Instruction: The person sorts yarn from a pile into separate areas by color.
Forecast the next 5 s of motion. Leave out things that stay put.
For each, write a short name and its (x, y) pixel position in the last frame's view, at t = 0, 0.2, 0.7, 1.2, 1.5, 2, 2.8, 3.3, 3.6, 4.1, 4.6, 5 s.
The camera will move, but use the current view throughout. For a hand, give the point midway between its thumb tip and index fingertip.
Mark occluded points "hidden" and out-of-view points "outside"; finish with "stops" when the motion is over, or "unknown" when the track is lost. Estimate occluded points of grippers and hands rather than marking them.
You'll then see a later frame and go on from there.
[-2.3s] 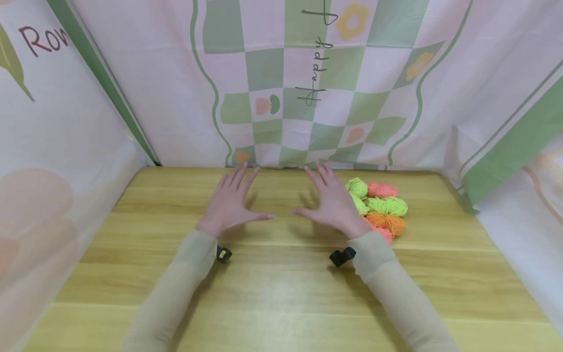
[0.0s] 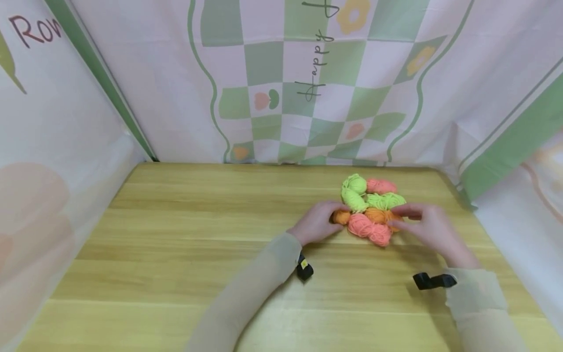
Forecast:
small orange yarn ball: (341, 218) (341, 219) (333, 220) (313, 204) (284, 190) (232, 185) (207, 190) stops
orange yarn skein: (384, 218) (384, 218) (385, 218) (384, 218) (384, 219) (385, 218) (386, 218) (388, 201) (379, 195) (351, 195) (330, 205) (312, 212)
left hand: (359, 218) (359, 220) (351, 223) (331, 206) (301, 191) (250, 184) (223, 189) stops
right hand: (401, 217) (401, 218) (402, 220) (401, 220) (401, 220) (401, 221) (405, 218) (410, 202) (400, 195) (372, 197) (351, 206) (332, 213)

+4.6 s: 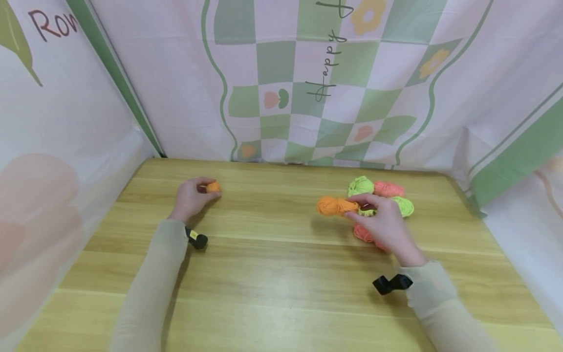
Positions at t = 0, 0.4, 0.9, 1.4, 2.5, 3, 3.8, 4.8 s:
small orange yarn ball: (213, 187) (212, 187) (213, 187) (213, 187) (213, 187) (213, 188) (204, 191) (200, 195)
orange yarn skein: (337, 206) (319, 212) (296, 223) (278, 227) (249, 197) (237, 191) (219, 198) (214, 198)
left hand: (229, 188) (229, 188) (229, 188) (229, 188) (229, 188) (229, 188) (220, 191) (213, 179)
right hand: (358, 208) (339, 214) (316, 223) (298, 227) (268, 197) (256, 189) (233, 198) (242, 192)

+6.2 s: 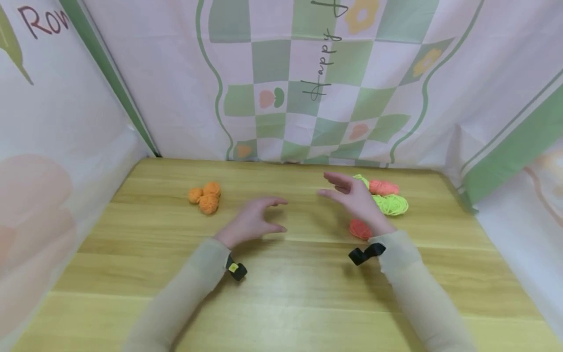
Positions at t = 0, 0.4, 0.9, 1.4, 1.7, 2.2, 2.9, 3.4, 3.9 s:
small green yarn skein: (356, 201) (356, 201) (356, 201) (356, 201) (356, 201) (359, 204) (359, 209) (353, 206) (335, 194)
left hand: (299, 216) (324, 231) (347, 230) (362, 205) (373, 197) (371, 202) (370, 210) (365, 208) (345, 196)
right hand: (334, 181) (362, 176) (395, 173) (402, 194) (402, 199) (402, 204) stops

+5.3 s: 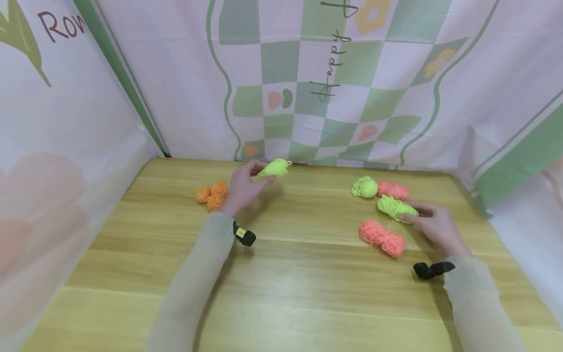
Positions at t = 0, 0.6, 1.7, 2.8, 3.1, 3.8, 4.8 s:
small green yarn skein: (275, 168) (270, 187) stops
large green yarn skein: (397, 208) (397, 209) (398, 207) (378, 196) (367, 196) (334, 206) (308, 211)
left hand: (284, 174) (279, 190) stops
right hand: (414, 209) (414, 209) (416, 208) (394, 196) (384, 198) (352, 207) (326, 213)

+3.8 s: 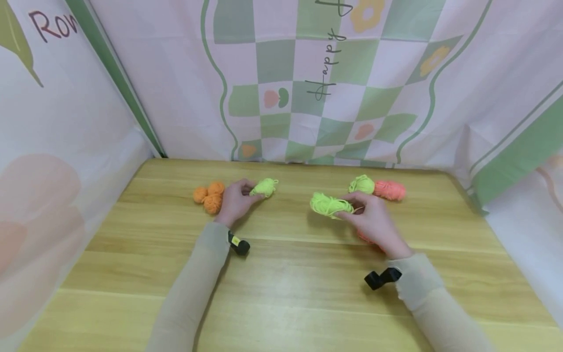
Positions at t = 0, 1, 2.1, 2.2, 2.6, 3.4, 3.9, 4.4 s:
large green yarn skein: (331, 205) (305, 211) (281, 199) stops
right hand: (349, 206) (322, 212) (299, 195) (298, 193) (297, 189) (306, 182) (318, 176) (332, 174)

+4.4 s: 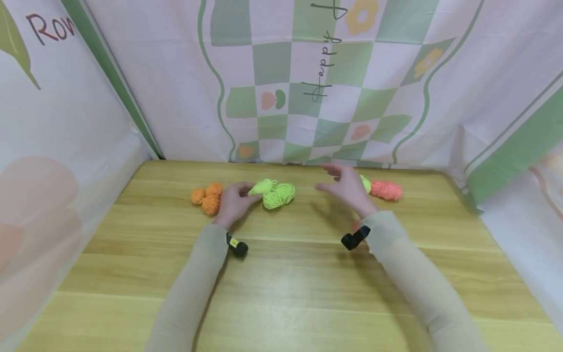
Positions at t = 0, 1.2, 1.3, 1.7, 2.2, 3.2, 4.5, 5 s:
round green yarn ball: (365, 184) (360, 184) (360, 185) (360, 185) (356, 185) (348, 190) (351, 176) (340, 176)
right hand: (329, 175) (369, 180) (370, 180) (372, 182) (367, 184) (360, 189) (365, 174) (355, 175)

